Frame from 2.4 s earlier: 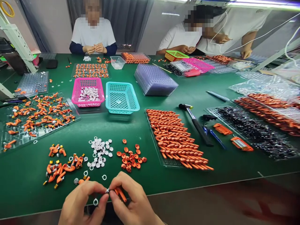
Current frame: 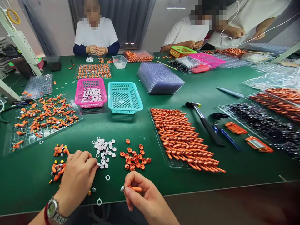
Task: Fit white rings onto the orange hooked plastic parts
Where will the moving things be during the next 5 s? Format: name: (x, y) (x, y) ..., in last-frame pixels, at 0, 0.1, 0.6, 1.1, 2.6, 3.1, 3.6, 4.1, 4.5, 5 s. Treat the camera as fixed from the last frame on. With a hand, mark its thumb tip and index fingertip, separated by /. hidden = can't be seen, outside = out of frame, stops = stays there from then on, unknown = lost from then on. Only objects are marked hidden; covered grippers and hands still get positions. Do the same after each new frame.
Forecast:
orange hooked plastic part: (134, 189) (133, 188) (128, 187) (126, 189) (123, 196) (124, 201) (128, 201) (166, 168) (149, 168) (130, 190)
white plastic ring: hidden hidden (102, 166) (108, 177) (111, 196) (111, 201) (117, 200) (155, 162) (138, 163) (117, 190)
round orange cap: hidden hidden hidden hidden hidden hidden hidden hidden (114, 165) (109, 184)
left hand: (95, 162)/(97, 166) (95, 163)/(97, 168) (96, 169)/(104, 166) (106, 183)/(113, 184) (107, 199)/(109, 182) unknown
right hand: (123, 186)/(126, 192) (122, 186)/(126, 191) (118, 182)/(120, 190) (114, 187)/(121, 192) (115, 196)/(113, 198) (114, 202)/(115, 205) (118, 199)/(122, 207) (158, 161)/(157, 167) (140, 162)/(138, 168) (119, 188)/(123, 193)

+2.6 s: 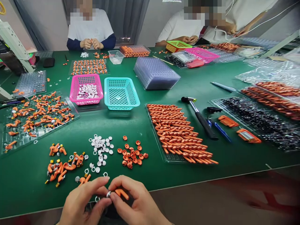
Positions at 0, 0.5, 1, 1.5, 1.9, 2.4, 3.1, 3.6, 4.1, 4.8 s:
orange hooked plastic part: (120, 193) (121, 198) (126, 198) (162, 163) (146, 164) (127, 187) (122, 190) (122, 191) (119, 194) (112, 195)
white plastic ring: (109, 194) (109, 199) (114, 197) (151, 157) (135, 159) (114, 187) (111, 187) hidden hidden hidden
round orange cap: hidden hidden hidden hidden (111, 163) (106, 182) (108, 189) (109, 193) (112, 199) (108, 194)
right hand: (112, 194)/(111, 196) (111, 200)/(113, 203) (116, 196)/(119, 204) (154, 157)/(153, 162) (137, 159)/(135, 164) (116, 185)/(120, 190) (116, 188)/(118, 197) (113, 191)/(117, 198) (113, 201)/(114, 201) (114, 193)/(111, 193)

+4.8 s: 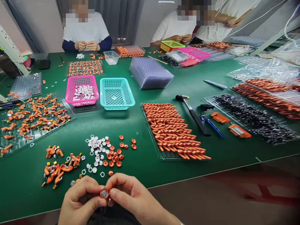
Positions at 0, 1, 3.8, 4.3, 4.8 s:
orange hooked plastic part: (108, 195) (106, 199) (118, 201) stops
round orange cap: (104, 194) (103, 198) (116, 198) (114, 196) (115, 192)
left hand: (105, 198)/(104, 193) (104, 201)/(106, 201) unknown
right hand: (109, 193)/(107, 193) (111, 199)/(102, 199) (121, 200)/(112, 196) (118, 198)/(112, 192) (122, 194)/(115, 190)

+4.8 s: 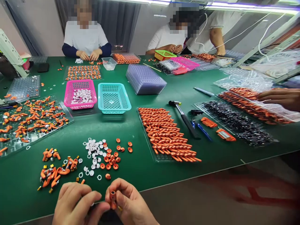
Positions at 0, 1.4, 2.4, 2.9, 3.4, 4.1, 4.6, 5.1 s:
orange hooked plastic part: (114, 202) hidden (108, 196) (108, 198) (108, 199) (109, 205) (109, 198) (109, 198)
round orange cap: (113, 194) hidden (108, 187) (109, 189) (108, 190) hidden hidden hidden
left hand: (100, 197)/(100, 198) (98, 207)/(112, 203) (108, 198)/(107, 200) (109, 198)/(105, 202) (109, 195)/(105, 200) (104, 202)/(111, 200) (100, 199)/(104, 191) (101, 199)/(107, 193)
right hand: (119, 196)/(112, 192) (107, 207)/(109, 213) (107, 208)/(108, 192) (105, 212)/(109, 195) (105, 213)/(109, 198) (108, 202)/(104, 201) (108, 205)/(106, 200) (112, 200)/(106, 196)

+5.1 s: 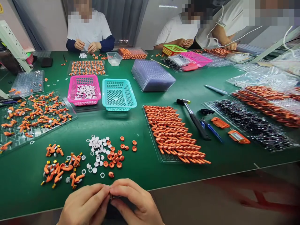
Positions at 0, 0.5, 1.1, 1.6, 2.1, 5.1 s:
orange hooked plastic part: (112, 197) (110, 193) (109, 195) (109, 198) (110, 199) (179, 160)
left hand: (104, 198)/(110, 192) (106, 198)/(114, 193) (111, 199)/(108, 208) unknown
right hand: (114, 198)/(109, 195) (117, 197)/(111, 195) (115, 200)/(110, 199) (114, 201)/(110, 199) (114, 205)/(110, 200) (186, 159)/(174, 155)

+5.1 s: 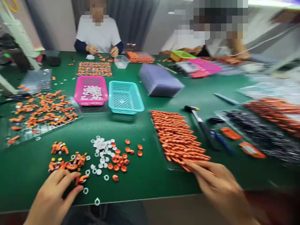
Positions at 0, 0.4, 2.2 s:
orange hooked plastic part: (82, 179) (80, 183) (117, 202)
left hand: (77, 189)/(77, 179) (78, 184)/(85, 183) unknown
right hand: (193, 168)/(180, 162) (144, 187)/(134, 181) (108, 199)/(109, 205)

